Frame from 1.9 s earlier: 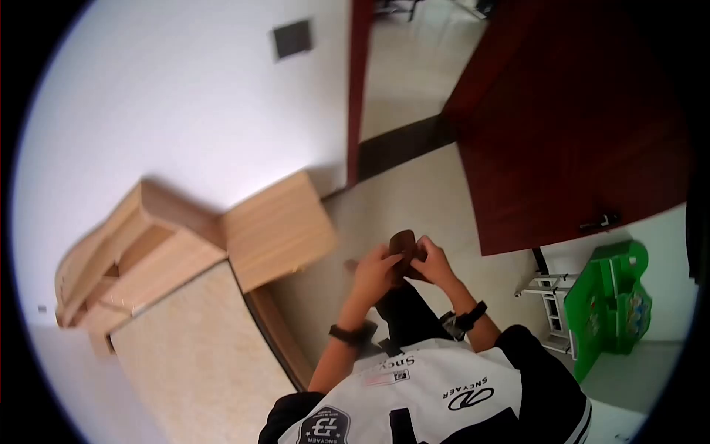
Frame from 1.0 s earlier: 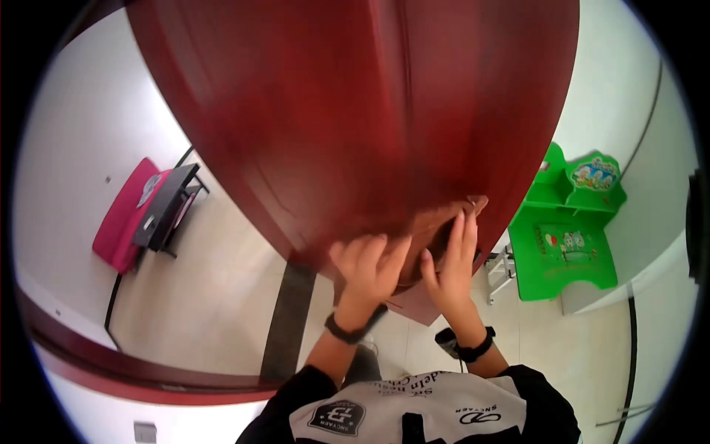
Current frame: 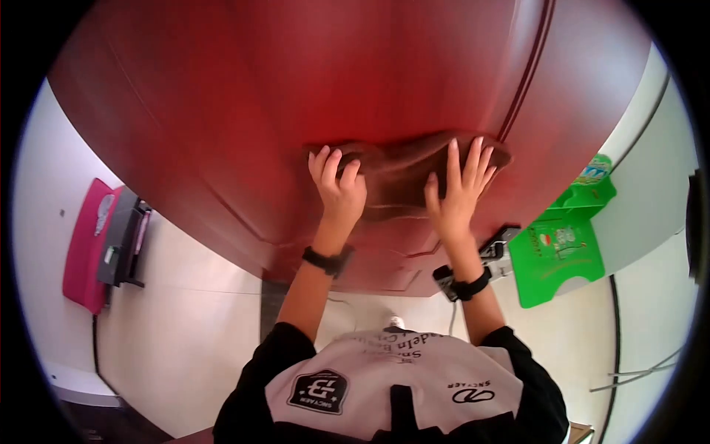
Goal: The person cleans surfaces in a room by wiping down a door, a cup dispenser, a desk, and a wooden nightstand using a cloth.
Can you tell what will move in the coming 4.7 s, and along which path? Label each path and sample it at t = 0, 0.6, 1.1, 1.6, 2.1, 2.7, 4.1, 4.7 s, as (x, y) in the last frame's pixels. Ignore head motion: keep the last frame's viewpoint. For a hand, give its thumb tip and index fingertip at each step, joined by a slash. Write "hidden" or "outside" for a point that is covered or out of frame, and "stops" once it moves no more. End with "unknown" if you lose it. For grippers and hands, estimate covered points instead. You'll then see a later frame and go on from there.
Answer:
brown cloth: (402, 175) (357, 138) (348, 134) (169, 50) (142, 108) (149, 157) (167, 195) (191, 165)
left hand: (357, 163)/(362, 156) (327, 138)/(284, 108) (314, 123)/(282, 85) (130, 56)/(103, 40) (123, 116)/(104, 96) (141, 156)/(117, 134) (186, 190)/(158, 198) (210, 161)/(171, 176)
right hand: (434, 175)/(450, 140) (392, 128)/(391, 89) (384, 123)/(390, 86) (187, 3)/outside (150, 72)/(121, 48) (154, 147)/(126, 128) (143, 203)/(123, 195) (171, 163)/(147, 157)

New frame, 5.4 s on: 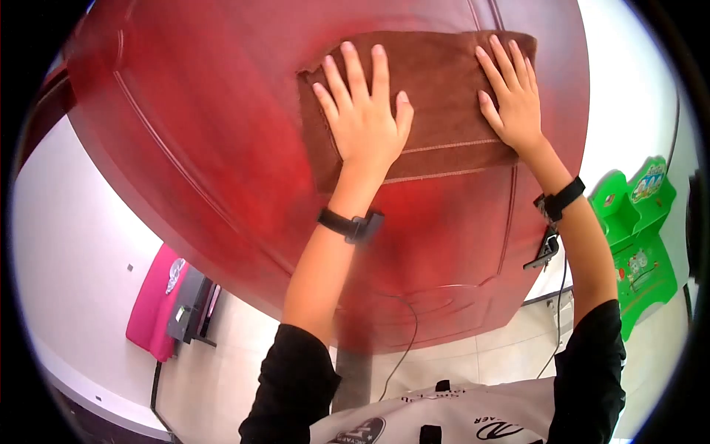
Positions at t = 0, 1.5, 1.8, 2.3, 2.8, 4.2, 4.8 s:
brown cloth: (424, 107) (334, 136) (332, 151) (356, 222) (389, 153) (455, 244) (353, 263)
left hand: (400, 94)/(380, 48) (289, 146)/(258, 122) (296, 171)/(264, 148) (333, 242)/(306, 227) (348, 152)/(310, 121) (449, 245)/(469, 223) (334, 268)/(312, 248)
right hand: (483, 89)/(475, 49) (356, 104)/(328, 69) (351, 127)/(332, 90) (370, 214)/(346, 189) (422, 134)/(411, 89) (461, 261)/(490, 234) (377, 273)/(372, 240)

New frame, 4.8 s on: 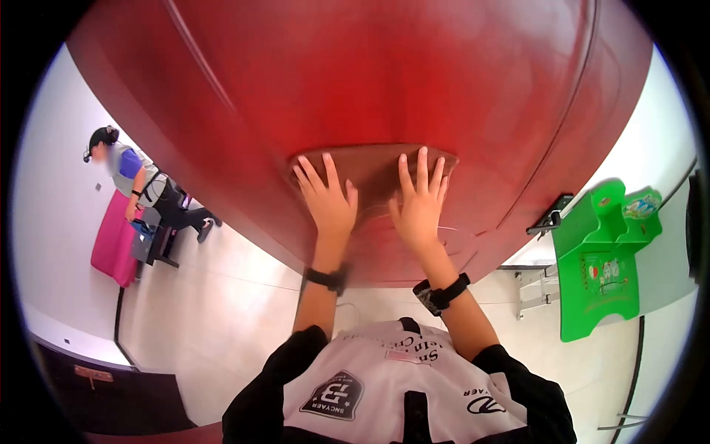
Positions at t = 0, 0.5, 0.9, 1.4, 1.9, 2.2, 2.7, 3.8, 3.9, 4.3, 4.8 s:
brown cloth: (375, 178) (331, 137) (328, 181) (285, 169) (330, 224) (356, 183) (421, 202) (531, 163) (537, 150) (521, 189) (529, 126)
left hand: (349, 181)/(331, 153) (312, 137)/(286, 113) (323, 183)/(298, 169) (283, 169)/(258, 160) (351, 219)/(323, 212) (371, 185)/(348, 165) (427, 205)/(440, 193) (536, 163)/(531, 135) (541, 150)/(535, 120) (526, 187)/(536, 174) (505, 110)/(490, 74)
right hand: (399, 195)/(404, 157) (359, 156)/(356, 116) (337, 185)/(322, 157) (278, 170)/(270, 146) (334, 234)/(326, 217) (366, 195)/(373, 168) (432, 202)/(445, 193) (525, 175)/(549, 163) (528, 162)/(547, 143) (531, 196)/(553, 196) (529, 130)/(552, 109)

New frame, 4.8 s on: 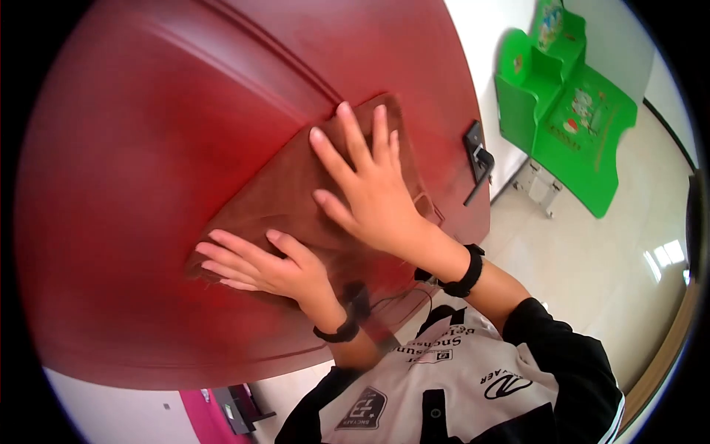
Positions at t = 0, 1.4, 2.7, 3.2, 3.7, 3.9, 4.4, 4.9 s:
brown cloth: (311, 202) (373, 157) (321, 144) (316, 134) (373, 143) (389, 175) (276, 267) (240, 319)
left hand: (269, 230)/(214, 229) (327, 143)/(284, 102) (317, 195)/(271, 176) (320, 162)/(260, 148) (366, 141)/(333, 102) (384, 176)/(365, 143) (279, 298)/(237, 287) (284, 318)/(243, 321)
right hand: (322, 194)/(312, 137) (400, 138)/(441, 77) (327, 82)/(298, 20) (323, 73)/(281, 9) (406, 110)/(401, 55) (419, 146)/(422, 94) (307, 231)/(270, 200) (237, 335)/(206, 332)

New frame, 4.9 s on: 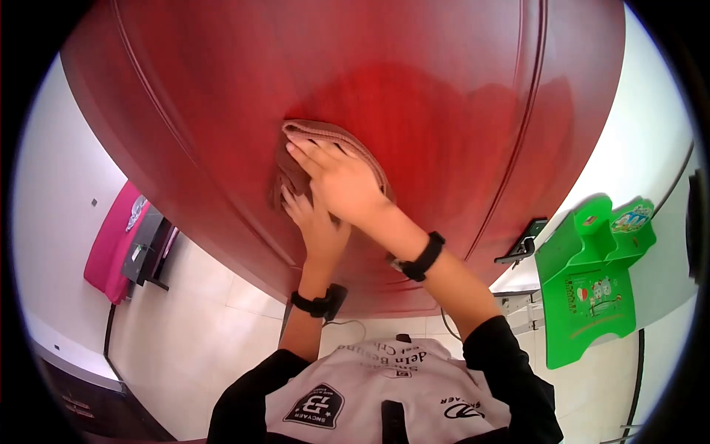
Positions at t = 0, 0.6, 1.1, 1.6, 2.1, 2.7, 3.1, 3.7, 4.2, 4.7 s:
brown cloth: (324, 169) (371, 202) (200, 126) (137, 130) (159, 165) (185, 192) (176, 198) (139, 174) (139, 175) (132, 167)
left hand: (345, 204)/(316, 174) (360, 230)/(369, 209) (195, 138)/(168, 112) (143, 148)/(117, 138) (178, 187)/(154, 176) (198, 213)/(183, 202) (169, 220)/(165, 208) (133, 169)/(124, 154) (143, 175)/(122, 164) (136, 172)/(127, 155)
right hand: (313, 175)/(295, 146) (389, 203)/(384, 172) (221, 97)/(214, 48) (127, 105)/(105, 85) (143, 156)/(119, 139) (173, 186)/(148, 176) (174, 192)/(151, 174) (139, 173)/(137, 151) (147, 180)/(139, 170) (137, 161)/(128, 140)

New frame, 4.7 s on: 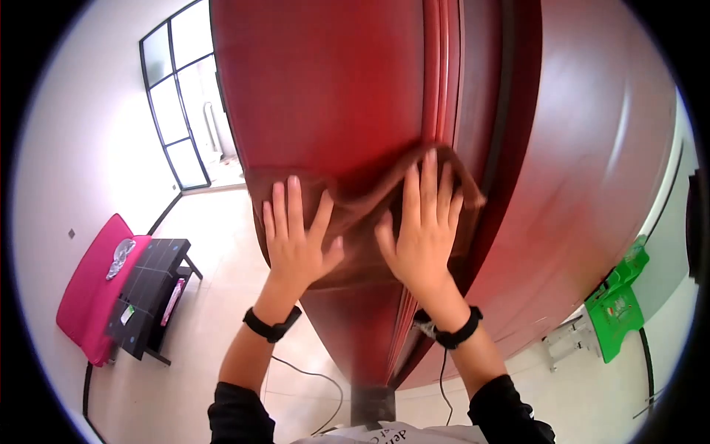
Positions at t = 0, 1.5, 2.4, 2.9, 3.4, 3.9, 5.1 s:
brown cloth: (364, 224) (305, 83) (295, 170) (318, 204) (333, 279) (322, 307) (286, 222)
left hand: (335, 233)/(322, 189) (273, 94)/(235, 44) (285, 192)/(253, 157) (301, 192)/(267, 150) (315, 277)/(296, 249) (306, 304)/(313, 286) (286, 226)/(303, 200)
right hand: (389, 214)/(414, 161) (312, 40)/outside (277, 147)/(245, 99) (341, 184)/(347, 135) (347, 276)/(349, 247) (329, 314)/(350, 297) (278, 225)/(304, 226)

